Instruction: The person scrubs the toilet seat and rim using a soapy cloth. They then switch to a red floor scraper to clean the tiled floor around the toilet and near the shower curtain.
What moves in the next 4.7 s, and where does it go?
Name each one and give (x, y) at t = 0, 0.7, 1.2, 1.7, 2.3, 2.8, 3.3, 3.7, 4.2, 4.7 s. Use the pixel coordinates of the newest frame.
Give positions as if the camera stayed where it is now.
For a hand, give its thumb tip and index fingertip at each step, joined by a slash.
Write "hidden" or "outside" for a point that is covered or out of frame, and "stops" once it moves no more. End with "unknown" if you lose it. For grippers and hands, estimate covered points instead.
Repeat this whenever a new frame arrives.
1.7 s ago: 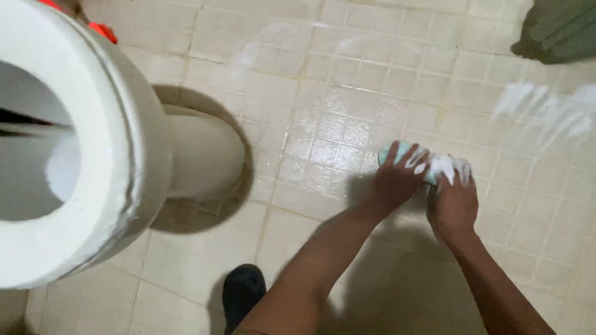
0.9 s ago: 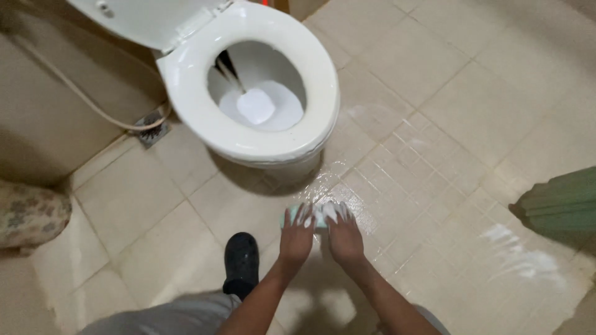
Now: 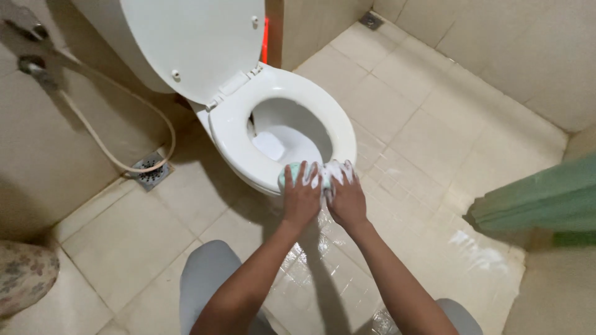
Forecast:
green and pink sponge cloth: (317, 177) (327, 157) (319, 109) (311, 81) (331, 126) (291, 170) (244, 163) (305, 166) (301, 170) (238, 154)
left hand: (321, 192)/(321, 177) (332, 173)/(332, 153) (321, 121)/(323, 105) (317, 93)/(320, 81) (338, 140)/(341, 125) (289, 183)/(291, 172) (246, 178)/(244, 167) (309, 180)/(309, 171) (303, 189)/(303, 178) (244, 163)/(243, 156)
right hand: (325, 188)/(325, 169) (337, 167)/(336, 153) (327, 114)/(329, 102) (322, 98)/(325, 80) (344, 145)/(347, 126) (305, 185)/(304, 167) (260, 178)/(258, 164) (315, 183)/(319, 169) (309, 191)/(314, 180) (252, 167)/(252, 151)

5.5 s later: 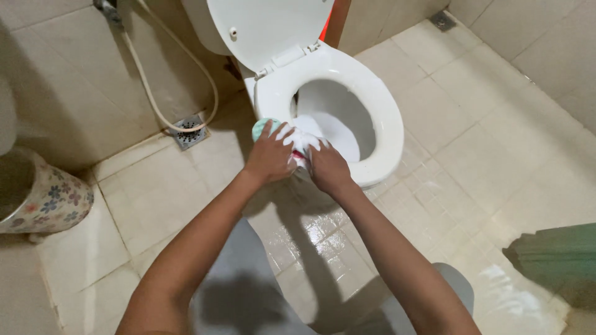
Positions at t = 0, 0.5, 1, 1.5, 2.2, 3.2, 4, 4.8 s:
green and pink sponge cloth: (291, 141) (298, 147) (293, 135) (297, 128) (373, 141) (310, 145) (351, 158) (311, 143)
left hand: (293, 160)/(289, 147) (285, 150)/(287, 148) (286, 127)/(285, 113) (295, 137)/(291, 125) (379, 154)/(373, 140) (307, 157)/(307, 146) (354, 165)/(350, 153) (312, 150)/(310, 140)
right hand: (310, 160)/(310, 152) (323, 155)/(318, 146) (316, 137)/(314, 125) (301, 146)/(304, 132) (380, 155)/(383, 139) (319, 159)/(323, 145) (360, 170)/(366, 158) (316, 154)/(325, 140)

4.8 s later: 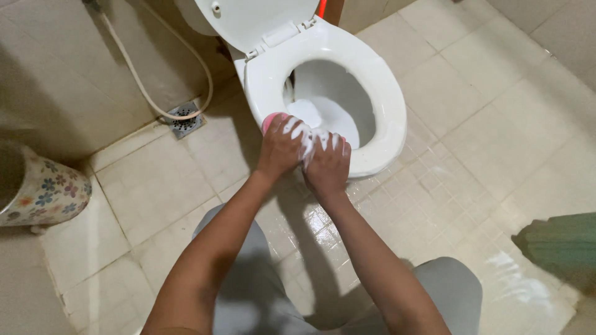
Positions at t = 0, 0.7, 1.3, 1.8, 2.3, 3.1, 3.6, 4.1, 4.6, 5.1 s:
green and pink sponge cloth: (304, 136) (353, 153) (289, 122) (274, 106) (271, 84) (321, 158) (380, 129) (397, 124) (406, 166) (415, 213)
left hand: (305, 144)/(303, 133) (354, 160)/(351, 148) (290, 129)/(287, 118) (269, 112)/(269, 97) (263, 82)/(267, 73) (322, 166)/(321, 155) (393, 136)/(388, 126) (404, 134)/(402, 122) (399, 183)/(399, 155) (386, 228)/(399, 192)
right hand: (309, 148)/(318, 133) (360, 164)/(367, 150) (290, 138)/(297, 123) (271, 122)/(276, 108) (264, 102)/(271, 88) (325, 181)/(332, 162) (383, 147)/(393, 131) (407, 143)/(412, 131) (423, 176)/(423, 157) (436, 256)/(447, 204)

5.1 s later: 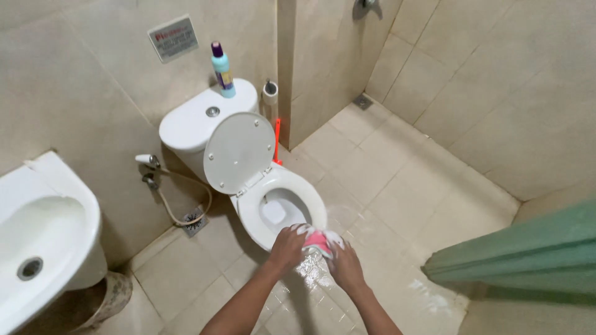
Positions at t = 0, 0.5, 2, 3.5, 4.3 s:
green and pink sponge cloth: (317, 241) (337, 237) (377, 136) (343, 49) (347, 45)
left hand: (306, 250)/(309, 233) (322, 233)/(317, 215) (351, 147)/(349, 148) (333, 64)/(332, 57) (339, 63)/(334, 56)
right hand: (328, 259)/(327, 235) (358, 241)/(361, 227) (387, 140)/(386, 138) (354, 65)/(346, 54) (348, 62)/(344, 58)

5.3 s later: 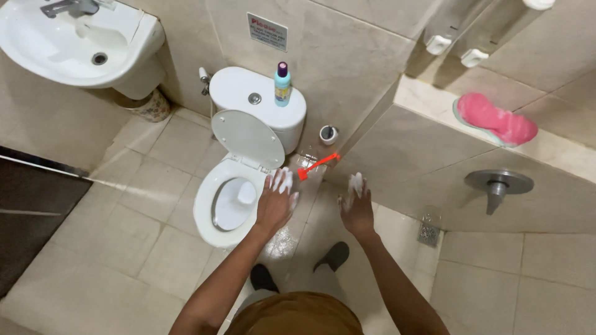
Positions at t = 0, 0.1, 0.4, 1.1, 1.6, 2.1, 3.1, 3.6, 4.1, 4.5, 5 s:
red floor scraper brush: (319, 164) (319, 164) (319, 164) (319, 164) (319, 164) (316, 148) (306, 154) (299, 209) (289, 269) (237, 323) outside
left hand: (297, 194)/(290, 173) (291, 193)/(284, 175) (283, 196)/(276, 182) (314, 198)/(302, 187) (311, 180)/(304, 169) (312, 161)/(309, 151) (305, 161)/(305, 153) (308, 213)/(310, 207) (309, 269)/(305, 260) (258, 310)/(250, 304) outside
right hand: (339, 198)/(353, 178) (336, 199)/(349, 183) (324, 201)/(334, 185) (324, 200)/(327, 186) (313, 180)/(316, 168) (312, 155)/(311, 146) (312, 153)/(313, 151) (320, 214)/(322, 208) unknown

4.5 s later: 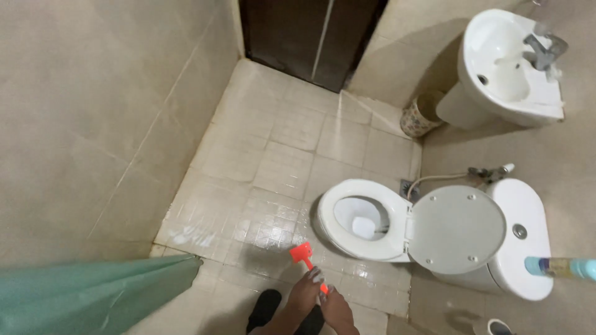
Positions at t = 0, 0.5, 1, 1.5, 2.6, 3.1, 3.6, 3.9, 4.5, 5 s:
red floor scraper brush: (312, 270) (178, 273) (66, 261) (23, 207) outside outside (18, 267) (42, 276) (96, 325) (146, 285)
left hand: (317, 289)/(320, 280) (232, 280)/(233, 268) (162, 267)/(162, 255) (133, 226)/(131, 217) (21, 248)/(19, 243) (39, 257)/(25, 259) (114, 222)/(99, 231) (120, 224)/(105, 237) (131, 280)/(126, 289) (152, 286)/(145, 294)
right hand: (320, 293)/(327, 292) (239, 280)/(246, 273) (165, 265)/(174, 261) (136, 222)/(146, 218) (22, 247)/(36, 242) (59, 250)/(57, 248) (113, 224)/(117, 221) (121, 225)/(127, 221) (133, 283)/(134, 284) (150, 283)/(154, 277)

